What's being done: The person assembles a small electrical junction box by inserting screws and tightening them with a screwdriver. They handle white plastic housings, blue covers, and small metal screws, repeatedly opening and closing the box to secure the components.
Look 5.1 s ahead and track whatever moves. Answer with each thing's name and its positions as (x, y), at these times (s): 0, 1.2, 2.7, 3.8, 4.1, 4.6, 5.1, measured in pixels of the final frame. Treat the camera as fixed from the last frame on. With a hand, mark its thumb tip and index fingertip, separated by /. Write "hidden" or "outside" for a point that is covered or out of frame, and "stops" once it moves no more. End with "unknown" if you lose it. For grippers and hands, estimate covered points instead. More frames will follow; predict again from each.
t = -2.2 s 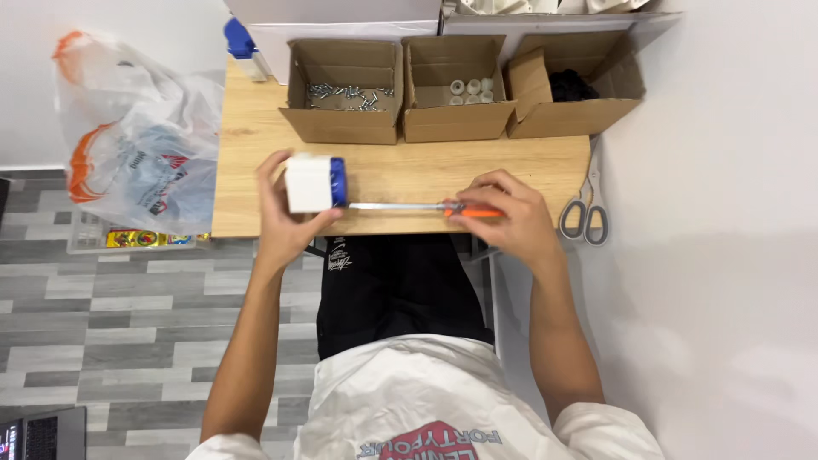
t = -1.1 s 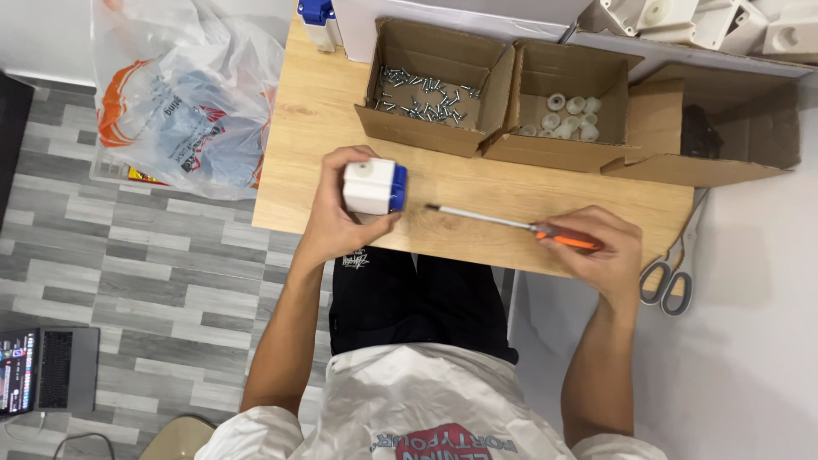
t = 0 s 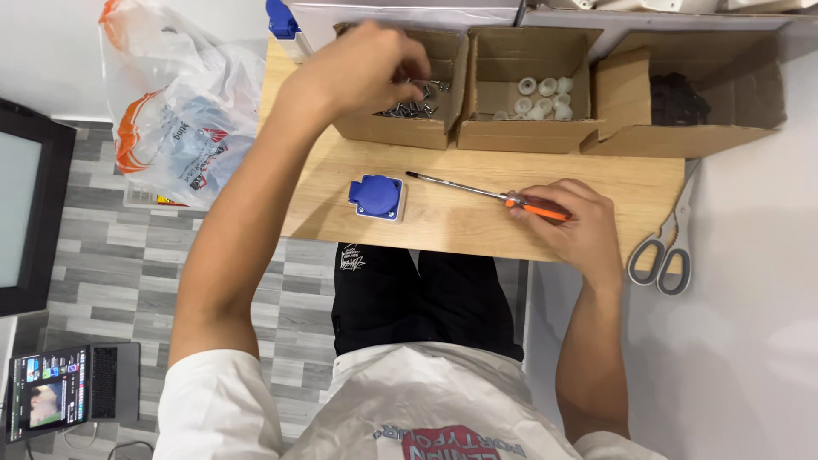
white junction box with blue cover: (378, 198) (378, 198) (378, 198) (361, 165) (358, 168) (350, 174) (353, 174)
orange-handled screwdriver: (501, 197) (496, 195) (481, 208) (483, 208) (506, 209) (535, 203) (502, 191)
small metal screw: hidden hidden (340, 187) (373, 189) (367, 190) (358, 191) (361, 191)
left hand: (422, 87)/(422, 72) (367, 155)/(379, 161) (336, 191)/(341, 185) (366, 190)/(372, 198) (365, 191)/(367, 201) (362, 191)/(339, 162) (362, 193)/(352, 173)
right hand: (513, 210)/(521, 196) (504, 208)/(513, 193) (491, 215)/(498, 199) (491, 217)/(498, 200) (510, 227)/(522, 206) (584, 221)/(651, 194) (570, 207)/(637, 160)

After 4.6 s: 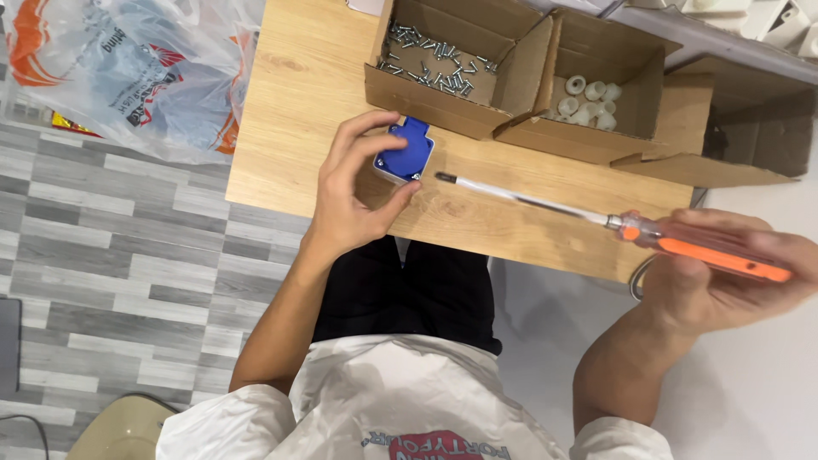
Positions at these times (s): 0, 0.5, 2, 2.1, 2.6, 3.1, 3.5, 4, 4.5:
white junction box with blue cover: (404, 152) (397, 148) (385, 150) (385, 150) (388, 149) (385, 150) stops
orange-handled screwdriver: (613, 222) (597, 207) (577, 176) (576, 176) (539, 141) (502, 135) (530, 142) (509, 130) (551, 113)
left hand: (418, 176)/(402, 137) (416, 178)/(410, 152) stops
right hand: (679, 254)/(751, 238) (675, 239)/(811, 216) (640, 192)/(760, 140) (639, 192)/(756, 142) (638, 120)/(700, 1) (559, 172)/(603, 58) (504, 182)/(514, 116) (492, 135)/(612, 37) (609, 105)/(661, 10)

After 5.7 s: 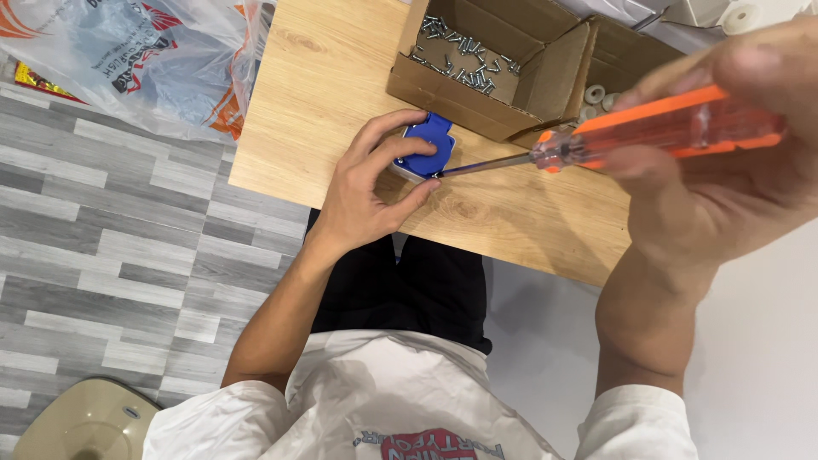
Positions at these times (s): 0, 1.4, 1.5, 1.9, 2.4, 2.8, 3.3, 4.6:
orange-handled screwdriver: (594, 141) (587, 147) (588, 149) (581, 149) (579, 154) (575, 156) (580, 150) (606, 209)
right hand: (597, 171)/(718, 95) (635, 127)/(732, 58) (599, 132)/(720, 59) (612, 142)/(742, 48) (629, 152)/(752, 37) (651, 179)/(720, 74) (635, 173)/(689, 63) (632, 243)/(746, 208)

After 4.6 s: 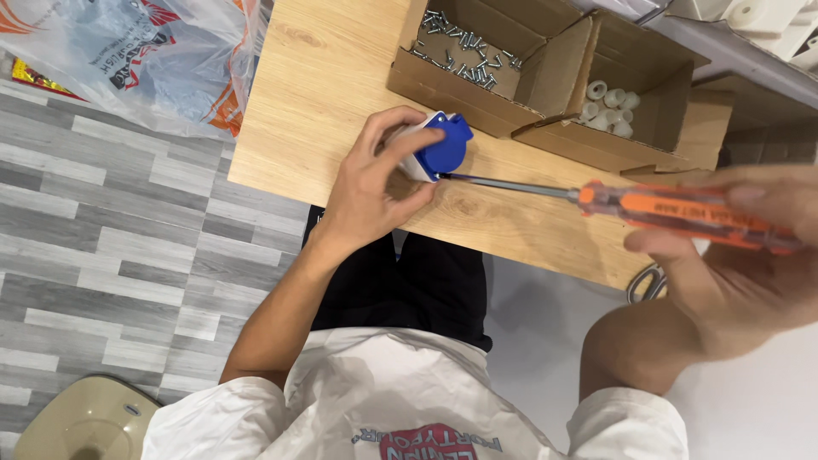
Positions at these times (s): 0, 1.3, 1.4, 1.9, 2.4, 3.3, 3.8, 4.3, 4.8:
white junction box with blue cover: (433, 147) (414, 172) stops
orange-handled screwdriver: (613, 202) (525, 247) (522, 248) (525, 250) (520, 250) (504, 261) (513, 258) (496, 271) (506, 262)
left hand: (444, 181)/(443, 136) (439, 191)/(436, 115) (438, 187)/(431, 110) (438, 187)/(433, 121) stops
right hand: (640, 236)/(756, 200) (534, 268)/(546, 248) (534, 269)/(540, 249) (543, 271)/(555, 254) (531, 268)/(549, 253) (528, 280)/(515, 269) (523, 275)/(536, 258) (496, 315)/(506, 271) (529, 285)/(512, 269)

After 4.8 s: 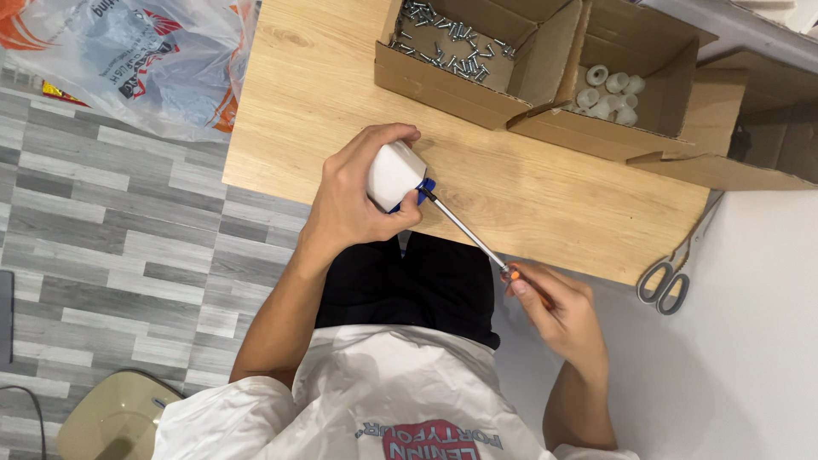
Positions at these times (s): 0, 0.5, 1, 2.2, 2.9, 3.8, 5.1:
white junction box with blue cover: (399, 178) (400, 176) (396, 183) (402, 155) (413, 160) stops
orange-handled screwdriver: (498, 262) (504, 264) (492, 269) (550, 182) (553, 188) (556, 184) (558, 178)
left hand: (417, 192)/(416, 131) (415, 192)/(416, 124) (418, 200)/(419, 133) (434, 185)/(375, 189) (481, 70)/(461, 35) (432, 22)/(451, 33) (435, 38)/(441, 49)
right hand: (522, 285)/(505, 269) (514, 283)/(529, 268) (518, 290)/(505, 276) (554, 215)/(547, 202) (561, 220)/(554, 211) (566, 219)/(555, 207) (567, 212)/(554, 201)

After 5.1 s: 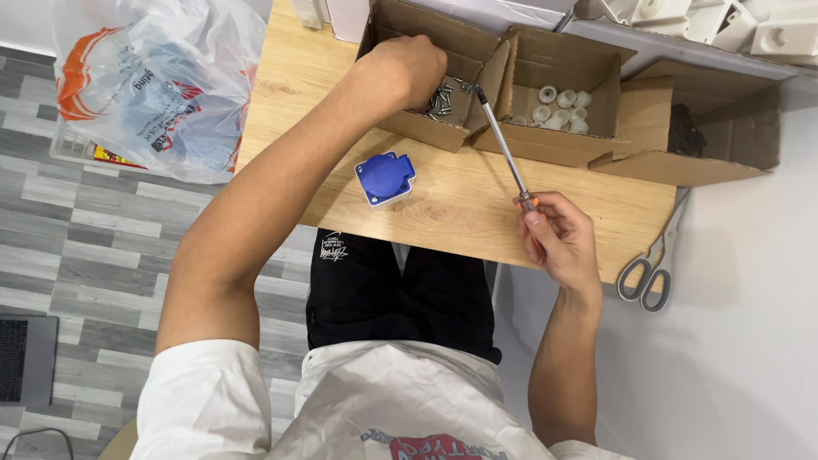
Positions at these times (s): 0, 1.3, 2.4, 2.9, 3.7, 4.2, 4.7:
white junction box with blue cover: (385, 178) (385, 178) (400, 172) stops
orange-handled screwdriver: (519, 184) (520, 177) (432, 164) (460, 173) stops
small metal screw: (373, 199) (373, 199) (378, 184) (381, 171) stops
small metal screw: hidden (415, 118) (372, 188) (400, 189) (408, 185) (410, 184) hidden
left hand: (405, 79)/(414, 88) (415, 123)/(422, 115) (376, 192)/(371, 192) (401, 190)/(400, 186) (401, 185)/(402, 186) stops
right hand: (530, 213)/(520, 205) (533, 212)/(522, 202) (435, 191)/(433, 190) (458, 200)/(452, 204) stops

